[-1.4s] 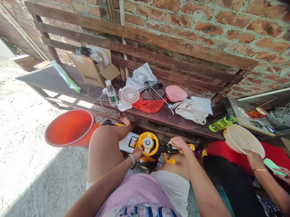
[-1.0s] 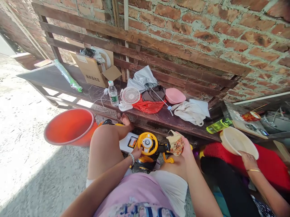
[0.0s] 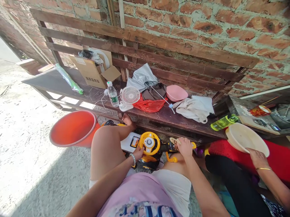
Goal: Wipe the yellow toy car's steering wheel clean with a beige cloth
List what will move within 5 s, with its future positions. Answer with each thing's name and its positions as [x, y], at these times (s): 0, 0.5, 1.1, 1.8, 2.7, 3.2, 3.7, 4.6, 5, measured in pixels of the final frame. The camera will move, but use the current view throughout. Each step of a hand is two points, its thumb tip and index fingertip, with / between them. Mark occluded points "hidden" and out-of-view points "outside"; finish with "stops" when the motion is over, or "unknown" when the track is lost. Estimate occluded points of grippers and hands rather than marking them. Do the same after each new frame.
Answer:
beige patterned cloth: [174, 142] [177, 143] [173, 148] [164, 149] [165, 160] [159, 161] [160, 158] [162, 153] [150, 149]
right hand: [180, 142]/[180, 140] [177, 144]/[178, 142] [165, 148]/[163, 144] [161, 152]/[160, 148] [154, 156]/[152, 154] [160, 159]/[159, 157] [146, 157]/[142, 153] [166, 149]/[165, 145] [150, 153]/[149, 151]

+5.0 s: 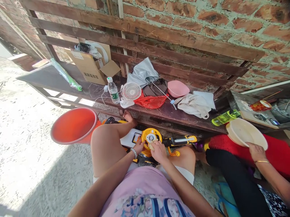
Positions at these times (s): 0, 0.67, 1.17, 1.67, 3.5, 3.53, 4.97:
beige patterned cloth: [152, 145] [158, 143] [152, 144] [150, 134] [156, 132] [155, 131] hidden
right hand: [152, 149]/[151, 147] [159, 143]/[158, 143] [154, 147]/[152, 146] [141, 140]/[140, 139] [158, 136]/[156, 128] [156, 135]/[154, 127] unknown

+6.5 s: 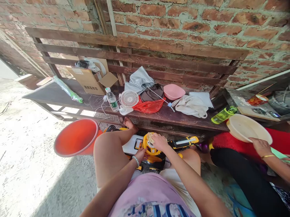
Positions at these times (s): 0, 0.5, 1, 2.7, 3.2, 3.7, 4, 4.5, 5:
beige patterned cloth: [150, 140] [155, 148] [146, 152] hidden hidden [158, 150] [184, 141] [188, 140] [176, 141]
right hand: [154, 143]/[151, 138] [155, 155]/[155, 151] [150, 160]/[146, 153] unknown

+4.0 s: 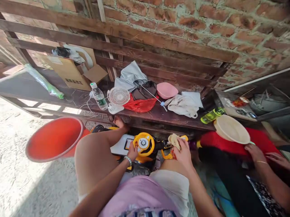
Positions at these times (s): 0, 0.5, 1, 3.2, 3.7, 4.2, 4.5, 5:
beige patterned cloth: [174, 141] [178, 140] [167, 141] [180, 147] [176, 148] [168, 132] [167, 140] [163, 145]
right hand: [175, 147]/[174, 138] [180, 142]/[176, 139] [170, 148]/[165, 141] [178, 145]/[176, 142] [173, 146]/[170, 145] [169, 130]/[169, 127] [155, 141]/[155, 140] [153, 155]/[150, 155]

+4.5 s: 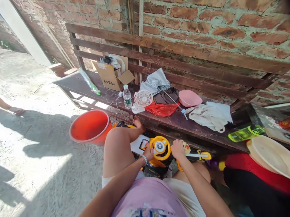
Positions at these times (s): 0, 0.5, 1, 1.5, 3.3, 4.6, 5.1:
beige patterned cloth: [185, 148] [180, 153] [174, 160] [165, 169] [153, 167] [170, 152] [164, 141]
right hand: [172, 146]/[172, 145] [168, 160]/[165, 160] [178, 157]/[178, 148] [166, 161]/[164, 152] [155, 164]/[155, 156] [169, 154]/[172, 144] [164, 144]/[164, 137]

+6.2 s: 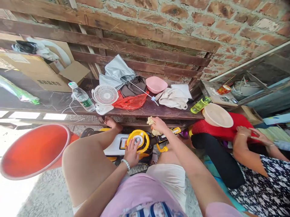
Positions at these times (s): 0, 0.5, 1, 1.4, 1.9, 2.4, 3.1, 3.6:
beige patterned cloth: [153, 125] [156, 136] [165, 134] [172, 132] [164, 140] [156, 137] [162, 133] hidden
right hand: [152, 125]/[149, 120] [155, 137]/[154, 134] unknown

